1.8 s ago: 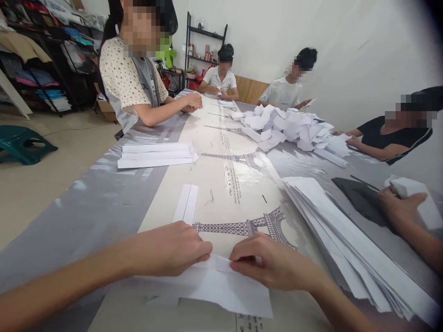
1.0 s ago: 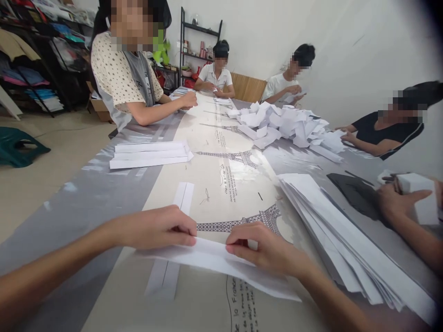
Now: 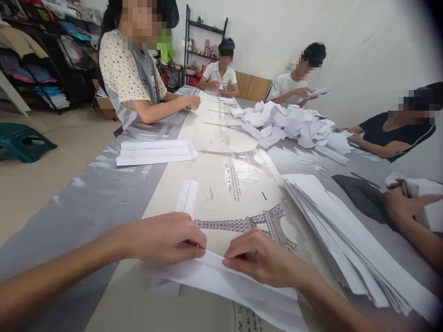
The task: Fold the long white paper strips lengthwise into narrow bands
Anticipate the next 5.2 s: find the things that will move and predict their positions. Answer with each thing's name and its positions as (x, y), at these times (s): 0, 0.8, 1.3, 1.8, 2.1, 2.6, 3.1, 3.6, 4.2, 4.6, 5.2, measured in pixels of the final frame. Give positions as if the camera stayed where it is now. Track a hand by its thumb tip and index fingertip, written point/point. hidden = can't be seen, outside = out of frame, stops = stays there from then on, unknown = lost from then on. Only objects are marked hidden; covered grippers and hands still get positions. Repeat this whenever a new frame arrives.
long white paper strip: (216, 278) (230, 259) (231, 257) (225, 271) (222, 279) (205, 319) (209, 288) (207, 292) (172, 311) (188, 268) (196, 265)
left hand: (200, 252)/(182, 259) (191, 223)/(172, 231) (188, 225)/(177, 236) unknown
right hand: (226, 266)/(232, 279) (236, 255)/(242, 264) (238, 250)/(247, 262) (234, 257)/(236, 266) (232, 264)/(234, 274) (216, 303)/(225, 318) (230, 285)/(233, 295) (224, 286)/(233, 298) (221, 285)/(223, 300) (240, 242)/(239, 253) (248, 212)/(233, 214)

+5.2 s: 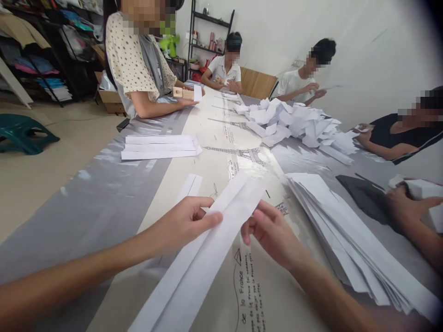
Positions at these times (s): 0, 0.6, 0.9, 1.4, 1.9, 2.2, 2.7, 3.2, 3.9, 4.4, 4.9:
long white paper strip: (202, 258) (227, 279) (235, 282) (252, 278) (252, 267) (252, 273) (247, 267) (241, 271) (238, 277) (228, 275) (218, 272)
left hand: (226, 217)/(219, 228) (231, 228)/(222, 251) (233, 234)/(223, 251) (228, 219)/(220, 235) (220, 217)/(214, 224) (218, 222)/(213, 229) (215, 220)/(195, 229) (217, 235)/(194, 241) (212, 247)/(209, 257) (212, 254)/(192, 263) (204, 253)/(186, 263)
right hand: (254, 209)/(238, 211) (226, 236)/(220, 226) (227, 233)/(225, 234) (226, 236)/(221, 235) (227, 234)/(233, 249) (224, 239)/(231, 255) (227, 240)/(242, 257) (223, 244)/(244, 260) (223, 254)/(250, 263) (228, 262)/(259, 268) (229, 266)/(256, 276)

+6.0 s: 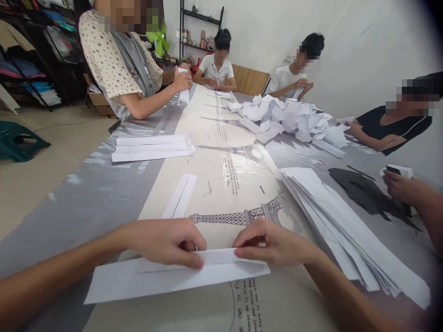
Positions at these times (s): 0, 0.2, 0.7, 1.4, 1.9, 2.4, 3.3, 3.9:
long white paper strip: (186, 275) (186, 269) (171, 287) (180, 289) (184, 285) (190, 284) (198, 260) (214, 250)
left hand: (208, 269)/(182, 261) (208, 262)/(179, 253) (213, 262)/(184, 254) (223, 254)/(196, 273) (224, 243)/(195, 242) (228, 253)/(200, 248) (224, 233)/(220, 258) (226, 241)/(220, 266)
right hand: (237, 257)/(234, 265) (243, 248)/(244, 260) (241, 248)/(239, 258) (243, 229)/(239, 249) (230, 238)/(240, 247) (230, 223)/(243, 241) (245, 199)/(257, 222) (259, 190)/(255, 198)

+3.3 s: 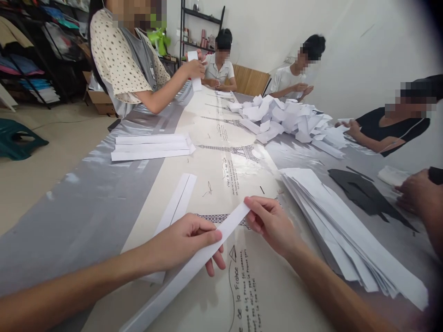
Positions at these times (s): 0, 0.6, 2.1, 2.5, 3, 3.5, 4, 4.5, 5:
long white paper strip: (197, 260) (214, 250) (256, 207) (261, 210) (268, 202) (267, 205) (280, 225) (279, 224) (276, 209)
left hand: (224, 234)/(219, 259) (226, 241)/(219, 266) (214, 212)/(211, 208) (220, 223)/(219, 235) (218, 217)/(221, 232) (221, 243)/(230, 245) (217, 236)/(209, 248) (209, 245)/(203, 251) (214, 243)/(209, 252)
right hand: (245, 199)/(257, 222) (260, 190)/(256, 198) (246, 202)/(242, 202) (236, 216)/(232, 214) (239, 209)/(237, 212) (237, 233)/(234, 225) (245, 239)/(242, 227) (242, 240)/(238, 232) (239, 227)/(238, 227)

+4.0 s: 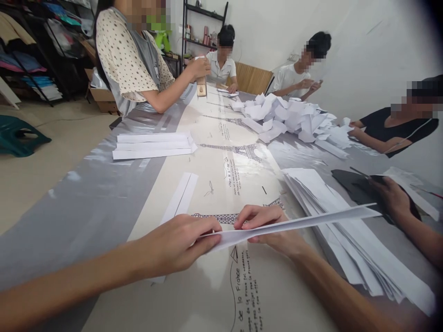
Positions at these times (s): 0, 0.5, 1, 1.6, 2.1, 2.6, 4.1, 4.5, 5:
long white paper strip: (284, 227) (282, 226) (279, 210) (248, 215) (237, 222) (254, 203) (293, 216) (287, 218) (271, 203)
left hand: (218, 237)/(211, 249) (210, 245)/(204, 252) (216, 244)/(210, 253) (225, 245)/(208, 256) (226, 244)/(216, 261) (220, 221)/(215, 237) (220, 247)/(208, 258) (218, 258)/(204, 264) (231, 257)/(212, 266)
right hand: (248, 240)/(245, 229) (244, 241)/(240, 233) (241, 228)/(240, 228) (230, 218)/(231, 234) (227, 222)/(226, 235) (245, 202)/(252, 216) (271, 230)/(266, 225) (263, 235)/(258, 230) (250, 213)/(251, 223)

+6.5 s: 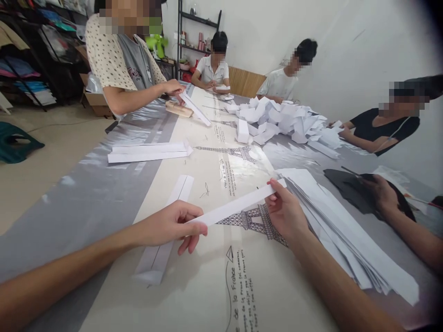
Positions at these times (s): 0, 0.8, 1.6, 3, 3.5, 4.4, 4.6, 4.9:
long white paper strip: (235, 205) (230, 200) (232, 190) (221, 186) (225, 190) (239, 198) (237, 203) (240, 203)
left hand: (209, 232)/(197, 241) (200, 218)/(190, 230) (185, 189)/(177, 207) (171, 178)/(166, 196) (186, 190)/(179, 206) (199, 225)/(207, 207) (198, 224)/(208, 214) (206, 234)/(213, 216)
right hand: (270, 180)/(271, 183) (278, 178)/(286, 197) (281, 182)/(294, 201) (269, 181)/(278, 201) (271, 179)/(275, 197) (246, 196)/(245, 195) (245, 199)/(245, 199) (245, 200)/(243, 198)

